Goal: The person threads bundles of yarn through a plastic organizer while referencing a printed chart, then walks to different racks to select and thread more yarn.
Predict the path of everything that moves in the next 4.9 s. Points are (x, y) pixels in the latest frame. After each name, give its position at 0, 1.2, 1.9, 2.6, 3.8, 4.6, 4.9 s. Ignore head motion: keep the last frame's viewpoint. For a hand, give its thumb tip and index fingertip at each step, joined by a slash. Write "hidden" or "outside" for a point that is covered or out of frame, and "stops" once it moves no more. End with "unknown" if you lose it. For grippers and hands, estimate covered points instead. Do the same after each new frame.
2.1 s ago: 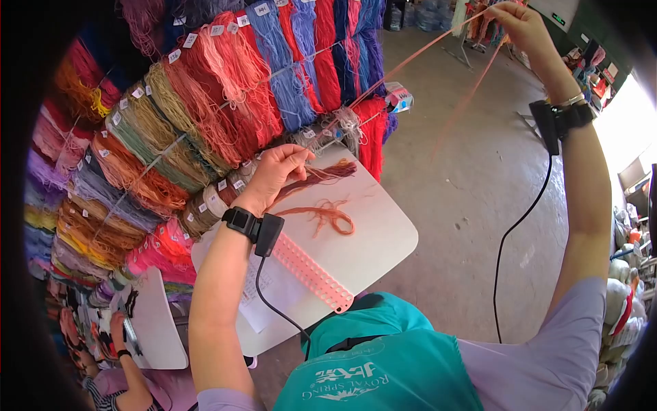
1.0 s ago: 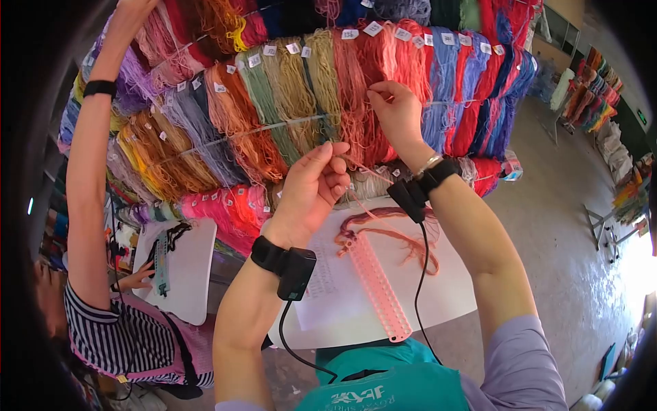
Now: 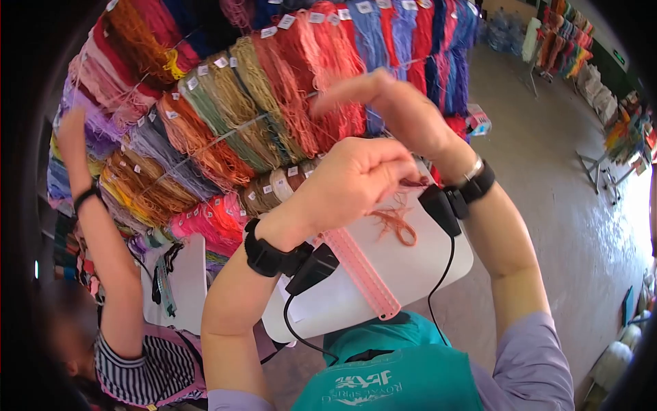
salmon pink yarn strands: (416, 180) (387, 240) (383, 231) (386, 222) (369, 224) stops
left hand: (406, 159)/(407, 177) (329, 254)/(327, 245) (309, 237)/(314, 232) (321, 229)/(324, 226) (294, 236)/(299, 240) (289, 242)/(287, 239) (294, 240)/(290, 239)
right hand: (375, 84)/(331, 101) (340, 268)/(324, 238) (327, 223)/(328, 223) (329, 224)/(331, 222) (310, 235)/(314, 232) stops

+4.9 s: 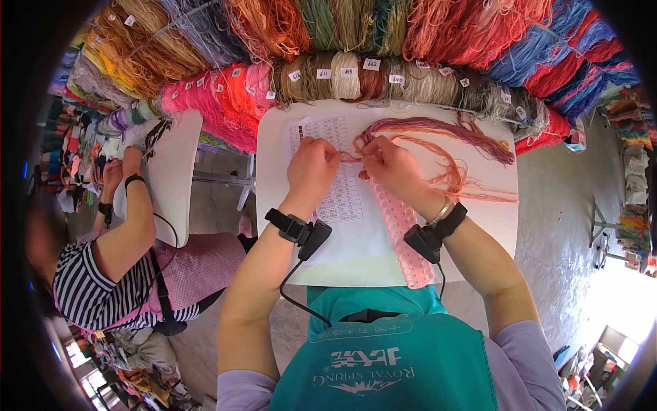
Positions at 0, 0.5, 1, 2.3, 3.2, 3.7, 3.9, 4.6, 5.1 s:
pink plastic yarn organizer: (397, 216) (398, 218) (399, 217) (420, 233) (421, 229) (423, 229) (430, 225) (446, 231) (446, 231)
salmon pink yarn strands: (467, 194) (469, 196) (470, 195) (309, 143) (327, 161) stops
left hand: (337, 156)/(330, 153) (356, 161)/(355, 162) (370, 164)/(370, 163) (206, 94)/(210, 97) (334, 212)/(336, 192) (342, 216)/(345, 194) (350, 217)/(355, 195) (353, 173)/(356, 144) unknown
right hand: (367, 159)/(372, 155) (360, 162)/(373, 154) (360, 153)/(369, 151) (383, 188)/(388, 163) (515, 153)/(526, 137) (415, 236)/(428, 196) (426, 230)/(438, 191) (534, 29)/(525, 23) outside

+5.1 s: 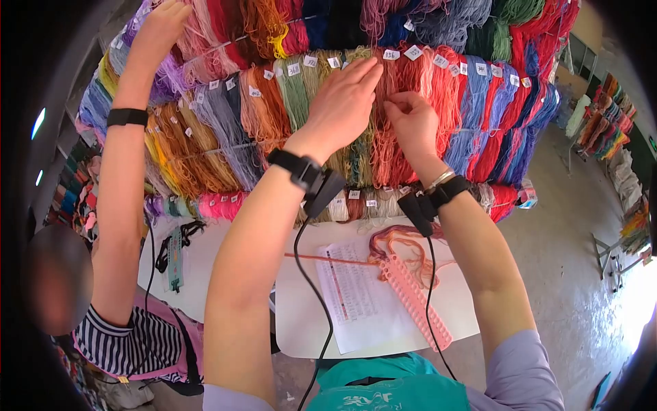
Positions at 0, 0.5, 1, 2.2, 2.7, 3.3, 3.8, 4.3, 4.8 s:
dusty coral yarn strands: hidden hidden hidden (391, 91) (389, 85) (389, 89) (395, 92) (395, 106) (520, 299)
left hand: (368, 93)/(377, 65) (366, 77)/(381, 53) stops
right hand: (388, 104)/(394, 100) (386, 101)/(387, 98) (381, 96)/(385, 95) (388, 101)/(388, 98) (386, 91)/(385, 89) (392, 95)/(391, 94) (400, 97)/(398, 95) (403, 115)/(393, 118) (545, 323)/(547, 327)

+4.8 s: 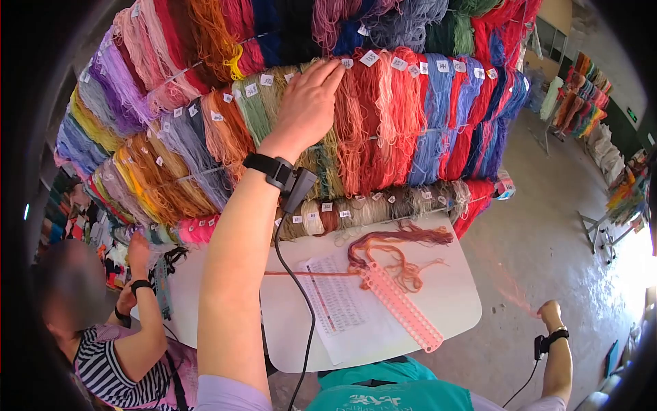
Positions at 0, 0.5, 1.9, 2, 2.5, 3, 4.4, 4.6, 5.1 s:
dusty coral yarn strands: (510, 288) (364, 131) (384, 121) (405, 132) (536, 258) (503, 293) (428, 282) stops
left hand: (326, 92)/(341, 65) (322, 92)/(339, 65) (322, 95)/(340, 65) (322, 96)/(341, 65) (328, 92)/(342, 64) (492, 282)/(497, 266) (359, 281)/(361, 276) (361, 279)/(364, 274) (364, 276)/(368, 272)
right hand: (539, 308)/(541, 312) (367, 133)/(364, 128) (392, 109)/(392, 110) (404, 118)/(406, 120) (592, 272)/(590, 273) (502, 269)/(500, 272) (372, 271)/(372, 269) stops

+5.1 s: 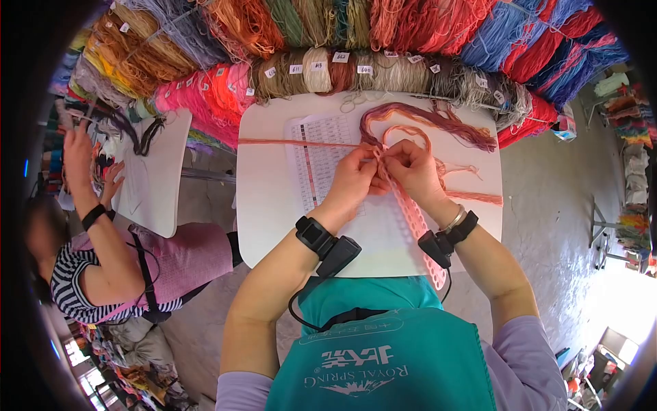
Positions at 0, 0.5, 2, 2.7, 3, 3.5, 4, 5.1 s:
pink plastic yarn organizer: (412, 215) (410, 214) (401, 221) (401, 222) (397, 224) (401, 221) (397, 216) (590, 215)
dusty coral yarn strands: (462, 194) (461, 194) (455, 188) (453, 187) (454, 187) (279, 151) (331, 165) hidden
left hand: (375, 161)/(382, 156) (371, 161)/(380, 162) (344, 153)/(343, 162) (361, 163)/(362, 175) (370, 164)/(368, 165) (188, 137)/(186, 142) (326, 174)/(322, 164) (300, 201)/(297, 181)
right hand: (389, 161)/(387, 158) (383, 160)/(384, 159) (371, 163)/(377, 162) (363, 161)/(377, 159) (365, 157)/(373, 156) (359, 161)/(371, 153) (381, 211)/(399, 170) (617, 177)/(616, 159)

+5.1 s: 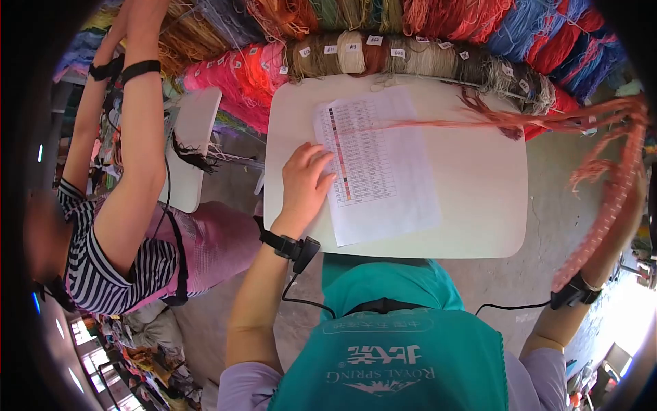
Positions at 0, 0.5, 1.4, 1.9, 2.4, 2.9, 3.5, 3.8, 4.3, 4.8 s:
pink plastic yarn organizer: (610, 206) (504, 192) (469, 198) (462, 193) (462, 195) (464, 194) (460, 198) (455, 202) (458, 237) (521, 253)
printed paper chart: (375, 162) (396, 186) (396, 192) (388, 192) (391, 198) (391, 198) (391, 198) (391, 198) (398, 223) (410, 211)
left hand: (331, 176)/(330, 155) (346, 197)/(349, 174) (349, 202)/(351, 182) (345, 211)/(347, 197) (350, 213)/(350, 195) (352, 212)/(351, 191) (354, 217)/(353, 196) (356, 220)/(355, 199) (368, 221)/(351, 190) (364, 216)/(342, 202)
right hand: (633, 162)/(632, 147) (503, 176)/(520, 137) (471, 174)/(481, 146) (466, 171)/(470, 148) (465, 172)/(469, 150) (469, 170)/(475, 145) (465, 171)/(469, 142) (458, 181)/(465, 150) (467, 214)/(463, 207) (534, 238)/(528, 229)

